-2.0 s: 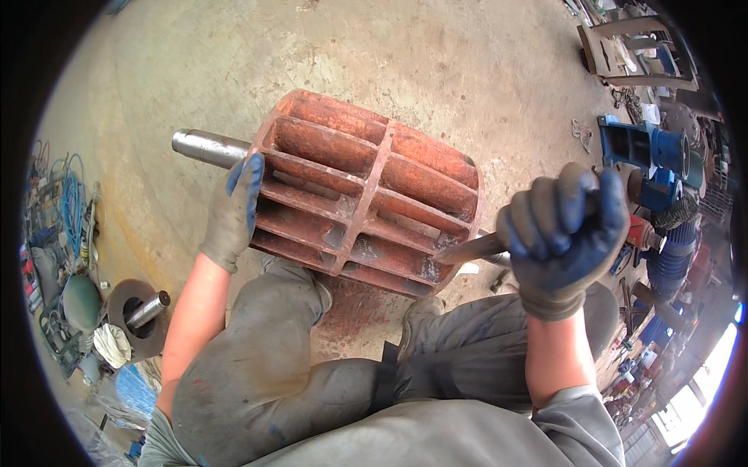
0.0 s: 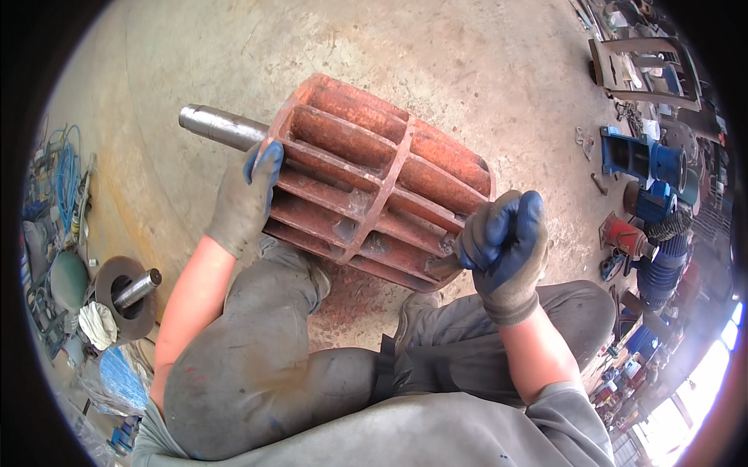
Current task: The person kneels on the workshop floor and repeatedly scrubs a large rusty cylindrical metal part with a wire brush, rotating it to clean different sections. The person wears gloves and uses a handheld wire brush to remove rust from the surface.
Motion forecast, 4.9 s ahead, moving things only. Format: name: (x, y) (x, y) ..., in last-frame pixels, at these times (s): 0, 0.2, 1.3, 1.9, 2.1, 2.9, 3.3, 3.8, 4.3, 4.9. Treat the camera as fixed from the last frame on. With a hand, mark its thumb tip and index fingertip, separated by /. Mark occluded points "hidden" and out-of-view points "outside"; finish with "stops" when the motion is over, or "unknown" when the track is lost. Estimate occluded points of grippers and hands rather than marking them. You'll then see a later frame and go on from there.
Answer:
rusty finned metal rotor with steel shaft: (380, 184) (380, 185) (374, 181) (367, 179) (365, 177) (365, 178) (366, 178) (366, 179) (363, 178) (378, 148)
steel chisel-like scraping tool: (467, 243) (463, 262) (455, 263) (441, 242) (435, 232) (399, 223) (389, 240) (403, 229) (396, 219) (426, 148)
left hand: (275, 142)/(277, 149) (276, 142)/(277, 150) (282, 129)/(279, 160) (288, 115)/(283, 147) (288, 112)/(283, 144) (286, 113)/(286, 141) (284, 118)/(284, 141) (283, 119)/(284, 143) (294, 103)/(288, 136) (340, 38)/(325, 67)
right hand: (572, 190)/(525, 230) (558, 201)/(507, 245) (579, 213)/(524, 248) (534, 211)/(462, 242) (548, 214)/(479, 241) (546, 196)/(479, 227) (542, 216)/(463, 243) (544, 153)/(484, 205) (535, 181)/(473, 212) (603, 181)/(533, 172)

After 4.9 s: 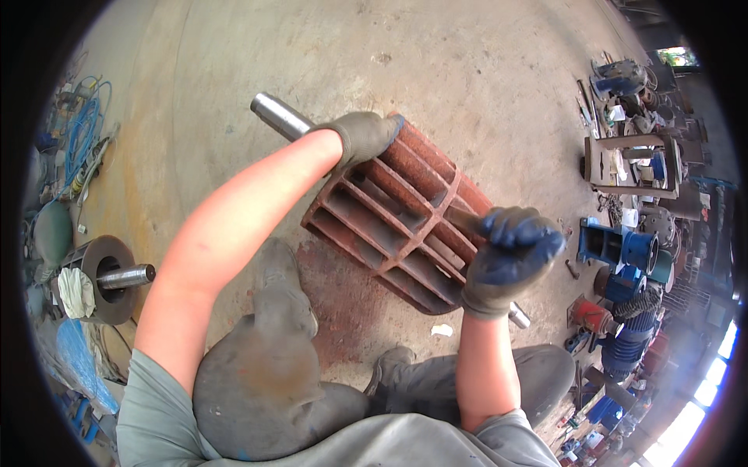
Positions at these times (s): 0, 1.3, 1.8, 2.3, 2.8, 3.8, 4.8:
rusty finned metal rotor with steel shaft: (409, 216) (411, 213) (410, 220) (411, 220) (408, 224) (404, 229) (406, 233)
steel chisel-like scraping tool: (473, 223) (483, 218) (485, 254) (500, 233) (490, 235) (502, 249) (489, 255)
left hand: (405, 119)/(379, 136) (383, 133)/(383, 123) (384, 131)/(355, 149) (382, 129)/(350, 157) (373, 130)/(347, 158) (361, 145)/(337, 171) (360, 153)/(341, 176)
right hand: (578, 250)/(536, 245) (540, 211)/(520, 222) (492, 246)/(480, 252) (556, 230)/(532, 244) (500, 219)/(487, 227) (584, 225)/(527, 239) (543, 192)/(503, 221)

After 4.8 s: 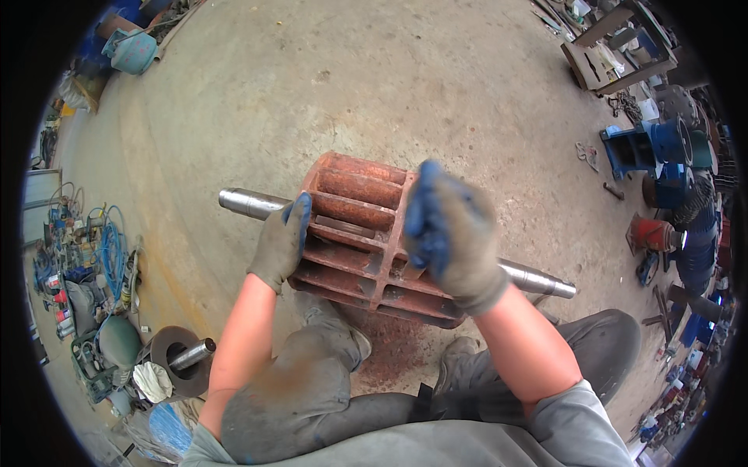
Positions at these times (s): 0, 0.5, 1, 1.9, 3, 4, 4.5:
rusty finned metal rotor with steel shaft: (388, 241) (387, 243) (387, 246) (388, 246) (383, 244) (384, 242) (375, 251)
steel chisel-like scraping tool: (414, 263) (401, 273) (400, 272) (403, 280) (384, 278) (405, 274) (373, 269)
left hand: (302, 193)/(309, 213) (303, 202)/(309, 222) (305, 208)/(310, 221) (300, 209)/(307, 225) (305, 202)/(310, 218) (309, 192)/(316, 212) (325, 190)/(327, 212)
right hand: (457, 156)/(426, 213) (436, 166)/(418, 223) (437, 163)/(418, 227) (465, 164)/(450, 228) (447, 229)/(428, 278) (458, 207)/(436, 250) (482, 215)/(451, 292)

